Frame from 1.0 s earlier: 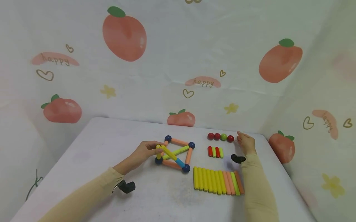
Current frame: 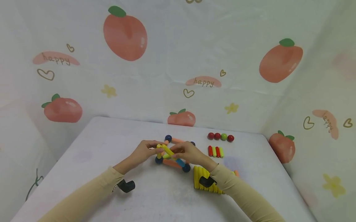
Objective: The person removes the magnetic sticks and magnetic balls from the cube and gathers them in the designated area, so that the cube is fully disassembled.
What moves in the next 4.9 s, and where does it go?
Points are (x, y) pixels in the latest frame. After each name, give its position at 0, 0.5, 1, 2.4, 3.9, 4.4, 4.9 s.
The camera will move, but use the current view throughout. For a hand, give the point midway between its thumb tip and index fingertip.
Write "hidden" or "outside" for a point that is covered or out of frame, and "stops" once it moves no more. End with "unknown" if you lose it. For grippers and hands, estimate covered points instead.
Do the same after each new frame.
long yellow magnetic stick: (169, 152) (178, 144) (194, 160) (192, 177) stops
short blue magnetic stick: (180, 163) (180, 163) (180, 163) (180, 163) (183, 145) (220, 143) (227, 150)
long yellow magnetic stick: (159, 151) (159, 151) (159, 151) (151, 153) stops
left hand: (163, 149) (162, 154) (159, 161) (150, 162) stops
right hand: (169, 155) (175, 146) (191, 155) (188, 170) (180, 147) (217, 139) (225, 146)

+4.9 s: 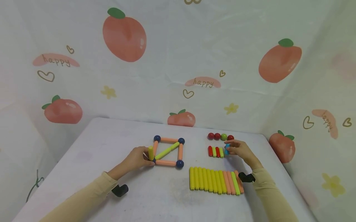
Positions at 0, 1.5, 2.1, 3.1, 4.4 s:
long yellow magnetic stick: (151, 154) (151, 153) (151, 153) (152, 152) (186, 174)
right hand: (225, 146) (222, 150) (216, 140) (149, 150) (182, 167)

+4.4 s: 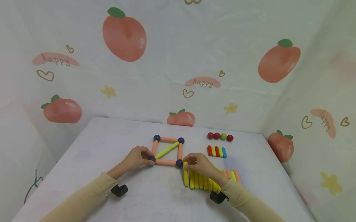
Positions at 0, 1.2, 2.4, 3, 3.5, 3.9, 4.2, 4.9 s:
dark blue magnetic ball: (179, 163) (179, 164) (191, 151) (238, 132) (239, 139) (237, 139) stops
dark blue magnetic ball: (157, 138) (157, 138) (157, 138) (155, 140) (155, 140) (155, 140) (155, 139) (145, 141)
dark blue magnetic ball: (181, 141) (181, 141) (181, 141) (181, 141) (181, 141) (181, 141) (181, 141) (167, 132)
long orange magnetic stick: (169, 139) (169, 139) (169, 139) (169, 139) (169, 139) (169, 139) (169, 139) (156, 137)
long orange magnetic stick: (180, 151) (180, 151) (180, 151) (180, 151) (180, 151) (180, 151) (180, 151) (172, 143)
short lime green magnetic stick: (175, 145) (175, 145) (175, 145) (175, 145) (175, 145) (175, 145) (175, 145) (165, 140)
left hand: (151, 162) (151, 162) (152, 160) (153, 139) (153, 140) (153, 140) (154, 140) (144, 142)
right hand: (182, 166) (179, 164) (188, 153) (238, 132) (241, 138) (238, 138) (237, 137) (238, 132)

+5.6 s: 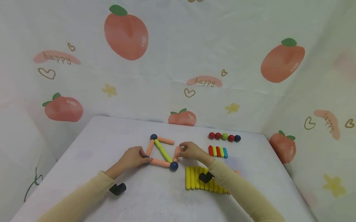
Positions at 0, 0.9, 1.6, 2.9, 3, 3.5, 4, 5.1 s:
dark blue magnetic ball: (174, 166) (174, 163) (174, 163) (174, 163) (174, 163) (173, 160) (174, 160) (211, 127)
long orange magnetic stick: (176, 154) (177, 149) (183, 167) (183, 177) stops
right hand: (176, 152) (175, 145) (180, 163) (180, 172) (179, 170) (169, 162) (171, 163) (210, 126)

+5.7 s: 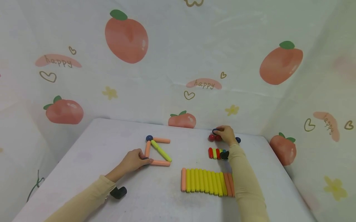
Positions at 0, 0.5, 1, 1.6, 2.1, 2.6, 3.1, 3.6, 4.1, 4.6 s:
long orange magnetic stick: (161, 163) (161, 163) (161, 163) (161, 163) (155, 161) (169, 168) (178, 175) (179, 179) stops
left hand: (145, 162) (145, 162) (145, 162) (145, 162) (144, 163) (144, 163) (144, 163) (144, 163) (144, 162) (147, 137)
right hand: (214, 130) (214, 132) (214, 122) (158, 157) (148, 163) (163, 159) (176, 165) (176, 168) (176, 167) (161, 150)

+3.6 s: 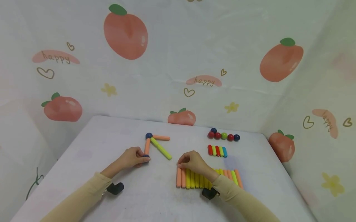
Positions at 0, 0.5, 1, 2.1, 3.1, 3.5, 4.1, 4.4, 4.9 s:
long lime green magnetic stick: (165, 152) (165, 152) (165, 153) (163, 154) (174, 174) stops
left hand: (144, 161) (144, 159) (146, 135) stops
right hand: (176, 166) (176, 164) (161, 148) (159, 149) (171, 166) (172, 168) (166, 142) (154, 135) (152, 138)

